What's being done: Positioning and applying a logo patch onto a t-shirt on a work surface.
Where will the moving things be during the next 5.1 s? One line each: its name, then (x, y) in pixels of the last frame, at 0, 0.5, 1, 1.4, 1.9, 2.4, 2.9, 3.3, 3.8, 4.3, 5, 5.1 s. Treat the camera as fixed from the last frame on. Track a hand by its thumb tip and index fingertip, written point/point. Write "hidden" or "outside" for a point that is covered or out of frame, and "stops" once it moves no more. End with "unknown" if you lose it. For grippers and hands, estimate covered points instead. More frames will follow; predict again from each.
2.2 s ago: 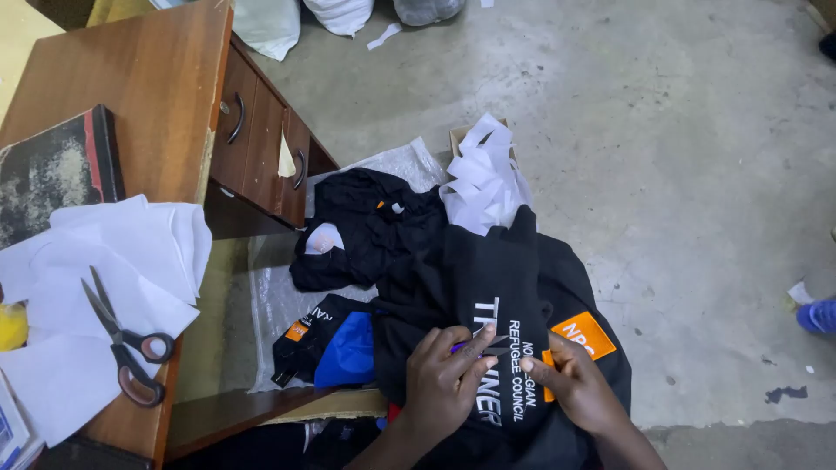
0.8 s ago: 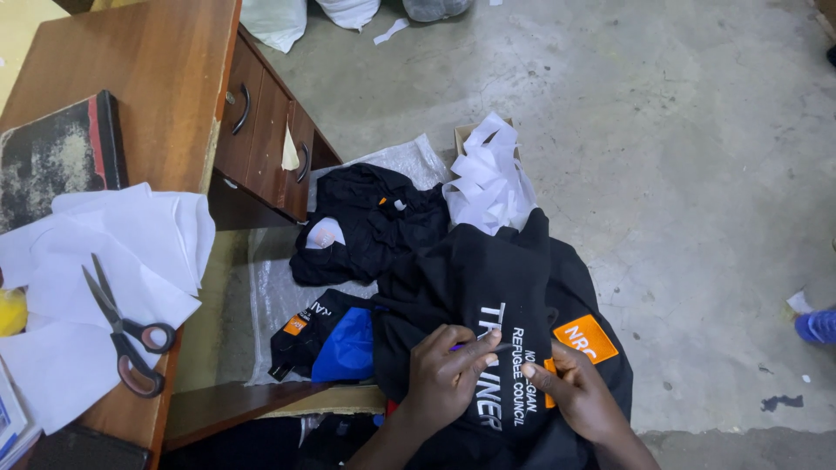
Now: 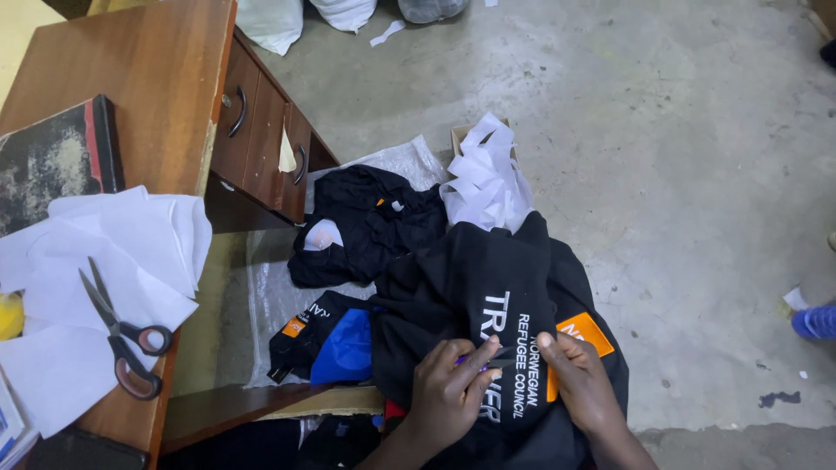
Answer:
purple thread snips: (486, 359) (487, 376) (491, 376) (491, 381) (496, 378) (499, 384) (494, 373) (490, 358) (509, 394) (506, 387) stops
left hand: (496, 368)/(495, 340) (499, 382)/(497, 358) (503, 384)/(502, 359) (506, 389)/(504, 363) (502, 389)/(501, 362) (499, 386)/(507, 371) (497, 376)/(500, 358) (490, 363)/(487, 339) (526, 402)/(523, 375) (520, 391)/(519, 364) (514, 383)/(519, 366) (515, 385)/(514, 363)
right hand: (540, 335)/(536, 367) (544, 325)/(568, 357) (544, 322)/(562, 354) (541, 324)/(559, 356) (543, 326)/(560, 356) (540, 325)/(559, 355) (537, 328)/(558, 357) (531, 337)/(514, 335) (541, 346)/(573, 375) stops

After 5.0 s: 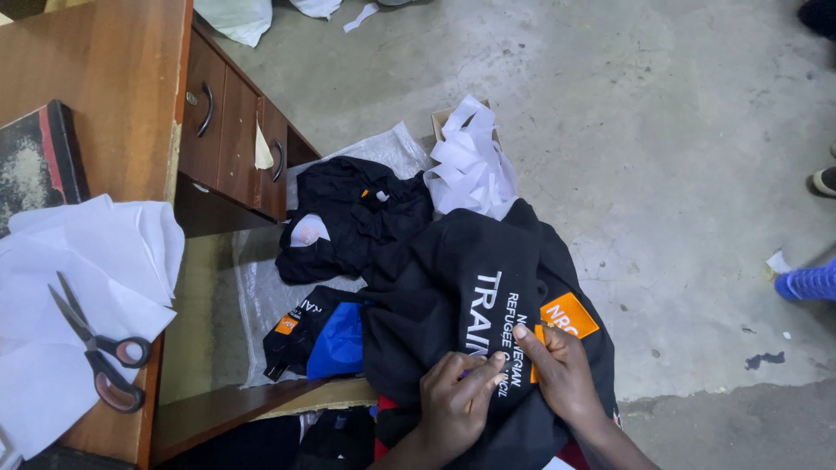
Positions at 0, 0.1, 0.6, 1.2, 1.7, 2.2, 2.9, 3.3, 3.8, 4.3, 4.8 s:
black embroidered TRAINER t-shirt: (482, 330) (481, 330) (487, 311) (472, 313) (476, 314) (478, 315) (474, 314) (478, 312) stops
purple thread snips: (485, 375) (484, 374) (501, 412) (514, 410) (473, 355) (475, 351) (473, 348) (475, 344) (473, 349) (469, 356) (468, 357)
left hand: (497, 372)/(501, 355) (498, 374)/(497, 353) (521, 418)/(530, 387) (528, 422)/(551, 409) (481, 359)/(480, 337) (485, 358)/(488, 333) (485, 348)/(484, 333) (485, 349)/(486, 328) (481, 355)/(482, 330) (478, 363)/(481, 338) (471, 355)/(470, 333)
right hand: (518, 327)/(553, 356) (518, 328)/(552, 357) (537, 306)/(571, 335) (509, 357)/(508, 317) (520, 326)/(502, 322) (520, 329)/(501, 325) (513, 338)/(498, 326) (519, 337)/(502, 327) (522, 333)/(505, 318) (520, 334)/(506, 318) (519, 334)/(507, 325)

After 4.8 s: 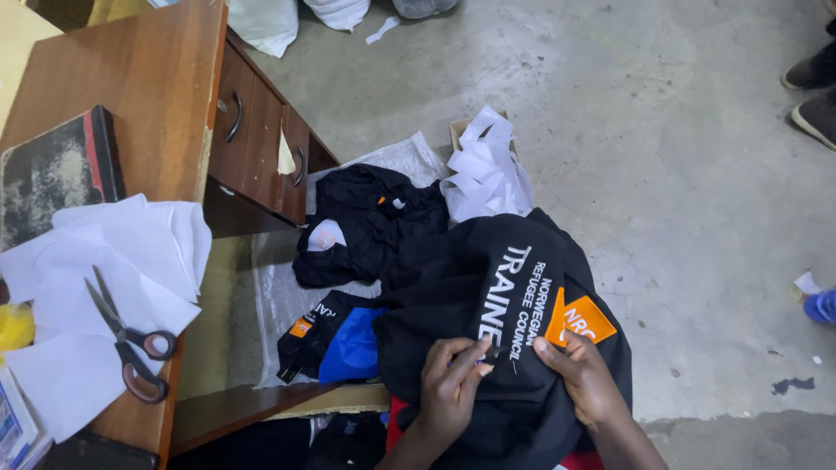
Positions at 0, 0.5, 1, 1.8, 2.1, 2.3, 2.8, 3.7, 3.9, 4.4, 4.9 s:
purple thread snips: (483, 362) (493, 360) (484, 348) (487, 342) (486, 341) (487, 339) (470, 360) (450, 352) stops
left hand: (486, 360)/(485, 337) (496, 361)/(495, 345) (495, 354)/(506, 332) (496, 343)/(509, 332) (496, 343)/(506, 331) (499, 341)/(506, 329) (480, 362)/(486, 342) (459, 361)/(462, 344) (463, 362)/(463, 345) (461, 349)/(461, 343) (468, 350)/(463, 342)
right hand: (534, 340)/(522, 332) (533, 346)/(519, 329) (521, 356)/(514, 340) (519, 356)/(514, 342) (518, 357)/(512, 342) (521, 356)/(514, 341) (524, 360)/(516, 328) (543, 340)/(529, 323) stops

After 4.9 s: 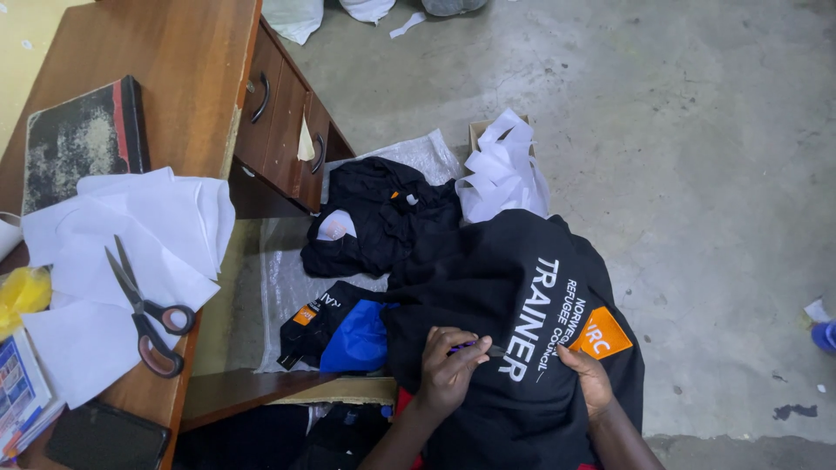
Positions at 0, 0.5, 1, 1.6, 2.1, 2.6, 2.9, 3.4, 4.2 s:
purple thread snips: (475, 349) (476, 345) (488, 341) (487, 335) (493, 335) stops
left hand: (489, 350)/(487, 341) (488, 353)/(489, 333) (502, 353)/(507, 331) (500, 347)/(504, 329) (500, 342)/(504, 321) (507, 339)/(514, 322) (511, 341)/(519, 322) (504, 333)/(509, 316) (510, 336)/(512, 318)
right hand: (559, 349)/(548, 328) (556, 354)/(549, 328) (545, 362)/(548, 329) (541, 367)/(544, 332) (539, 366)/(542, 335) (539, 376)/(540, 341) (537, 376)/(539, 338) (538, 377)/(543, 344) (541, 346)/(543, 317)

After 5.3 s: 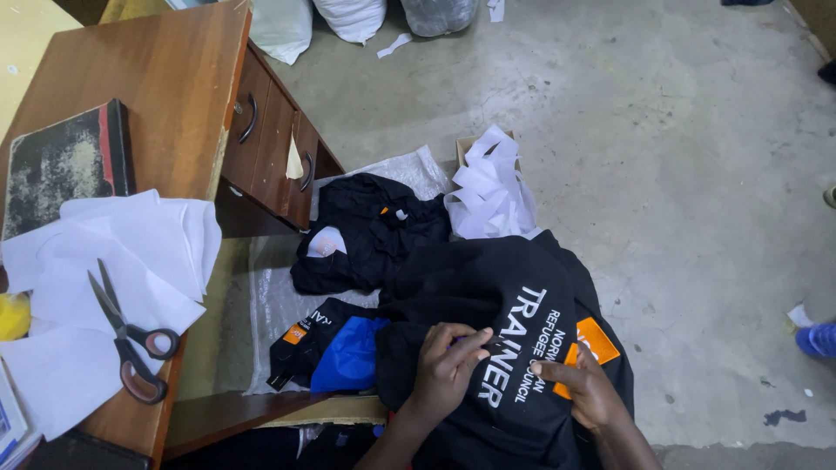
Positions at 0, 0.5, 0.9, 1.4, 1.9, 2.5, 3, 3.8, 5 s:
purple thread snips: (478, 342) (468, 344) (467, 345) (467, 343) (467, 343) (475, 343) (474, 328) stops
right hand: (529, 365)/(527, 335) (533, 377)/(522, 338) (532, 377)/(521, 339) (530, 379)/(523, 345) (532, 383)/(525, 345) (528, 376)/(521, 344) (535, 389)/(526, 344) stops

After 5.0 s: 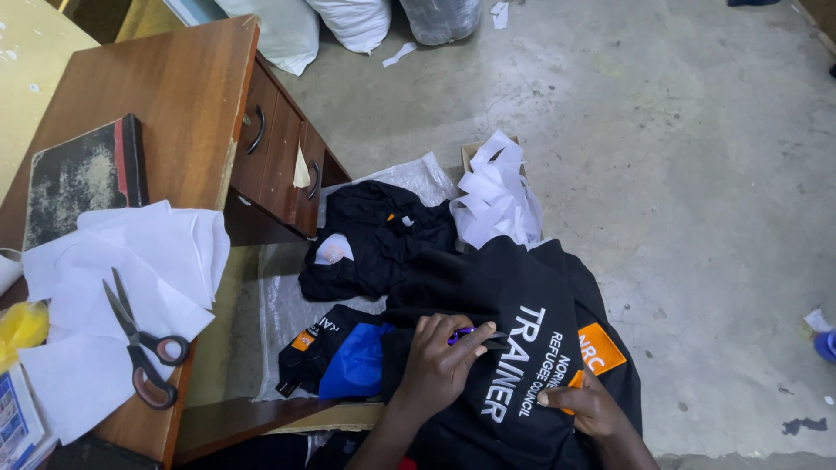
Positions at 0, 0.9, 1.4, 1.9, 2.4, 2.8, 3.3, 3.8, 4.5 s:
left hand: (481, 344)/(492, 324) (487, 346)/(490, 323) (486, 344)/(484, 331) (488, 339)/(487, 328) (502, 348)/(505, 326) (497, 345)/(501, 322) (493, 343)/(503, 322) (500, 338)/(505, 324) (501, 338)/(506, 323)
right hand: (537, 398)/(534, 350) (534, 396)/(537, 350) (532, 396)/(531, 359) (533, 396)/(530, 357) (531, 388)/(519, 358) stops

